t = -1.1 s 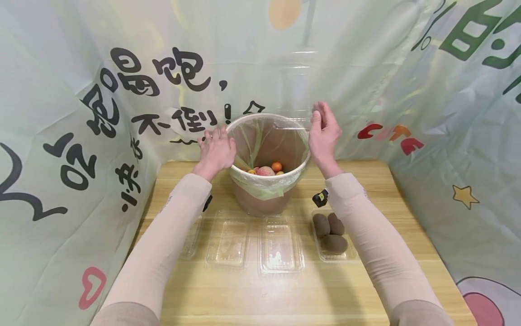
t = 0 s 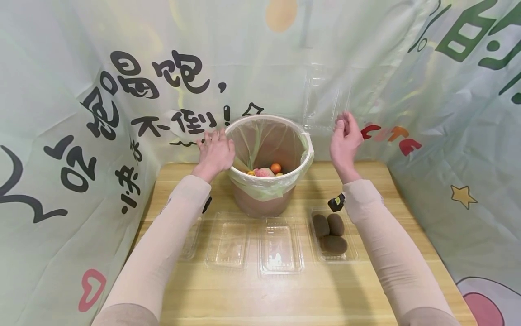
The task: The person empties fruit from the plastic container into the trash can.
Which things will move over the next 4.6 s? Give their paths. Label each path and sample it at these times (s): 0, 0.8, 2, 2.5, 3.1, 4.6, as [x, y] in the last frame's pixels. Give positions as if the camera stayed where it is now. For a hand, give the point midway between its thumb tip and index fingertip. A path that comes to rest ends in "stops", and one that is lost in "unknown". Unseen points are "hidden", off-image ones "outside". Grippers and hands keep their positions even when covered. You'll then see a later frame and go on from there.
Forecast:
clear plastic container: [327, 98] [336, 112] [330, 147] [327, 164] [322, 177] [318, 188]
right hand: [346, 115] [358, 127] [348, 161] [347, 173] [346, 183] [343, 190]

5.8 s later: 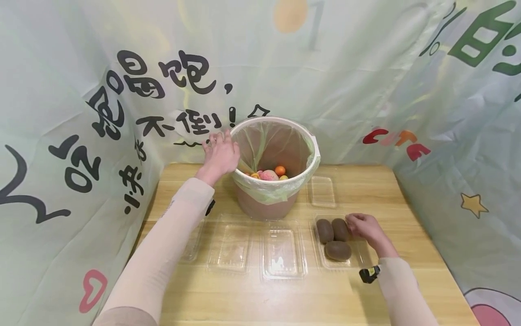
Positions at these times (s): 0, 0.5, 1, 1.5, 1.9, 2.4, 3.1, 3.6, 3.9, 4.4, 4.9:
clear plastic container: [335, 242] [335, 242] [336, 242] [336, 242] [335, 242] [337, 242] [341, 234] [347, 221] [348, 213] [348, 199] [348, 182]
brown kiwi: [325, 231] [325, 231] [325, 231] [325, 231] [325, 230] [328, 230] [332, 222] [337, 206] [337, 198] [337, 185] [336, 169]
brown kiwi: [340, 230] [340, 230] [340, 230] [340, 230] [340, 230] [344, 232] [349, 224] [355, 209] [356, 202] [356, 189] [356, 172]
brown kiwi: [338, 251] [338, 251] [338, 251] [338, 251] [338, 251] [340, 250] [344, 242] [347, 225] [348, 218] [348, 205] [348, 190]
right hand: [353, 218] [356, 231] [354, 236] [354, 237] [354, 239] [358, 239] [364, 232] [368, 219] [368, 211] [366, 199] [366, 183]

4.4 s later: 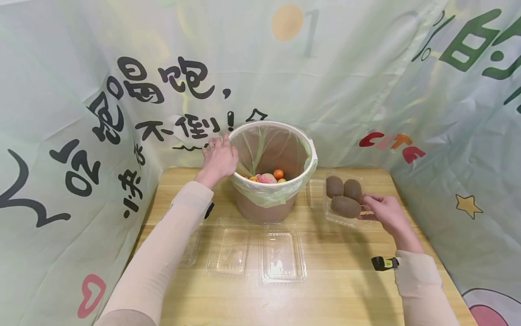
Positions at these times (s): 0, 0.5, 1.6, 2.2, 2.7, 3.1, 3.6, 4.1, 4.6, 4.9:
clear plastic container: [345, 201] [345, 184] [342, 157] [332, 145] [314, 140] [303, 138] [293, 135] [289, 133] stops
brown kiwi: [335, 187] [333, 172] [330, 145] [319, 132] [303, 128] [293, 127] [285, 123] [279, 121] [277, 124] [274, 124]
brown kiwi: [353, 190] [352, 174] [349, 147] [339, 135] [323, 130] [312, 128] [305, 126] [299, 122] [296, 123] [294, 122]
brown kiwi: [345, 206] [345, 192] [344, 167] [334, 155] [317, 150] [306, 151] [298, 149] [289, 149] [286, 150] [285, 149]
right hand: [363, 201] [362, 184] [361, 158] [352, 145] [336, 136] [325, 136] [316, 134] [311, 132] [309, 131] [309, 128]

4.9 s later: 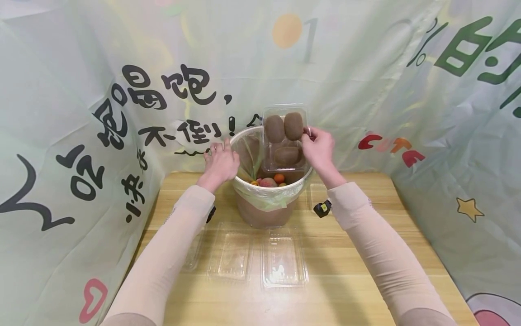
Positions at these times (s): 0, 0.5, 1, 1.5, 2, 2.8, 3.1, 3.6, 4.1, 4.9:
clear plastic container: [285, 138] [282, 136] [279, 135] [280, 132] [283, 129] [288, 128] [287, 128] [291, 127] [301, 127] [337, 133]
brown kiwi: [285, 153] [283, 150] [282, 150] [277, 143] [274, 147] hidden hidden hidden hidden hidden
right hand: [308, 132] [305, 128] [302, 124] [305, 120] [308, 119] [311, 118] [311, 118] [316, 117] [326, 116] [351, 124]

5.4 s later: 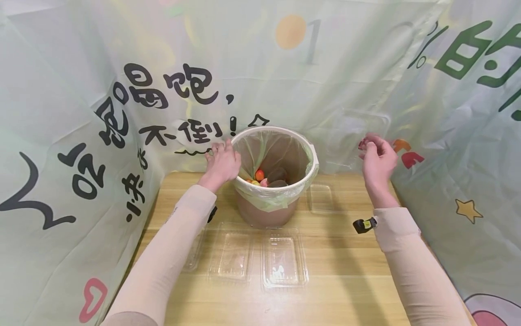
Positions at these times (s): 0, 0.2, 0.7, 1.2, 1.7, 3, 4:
clear plastic container: [357, 142] [363, 147] [359, 163] [348, 184] [341, 201] [326, 236] [323, 243]
right hand: [374, 139] [377, 146] [375, 165] [369, 184] [361, 198] [345, 229] [343, 236]

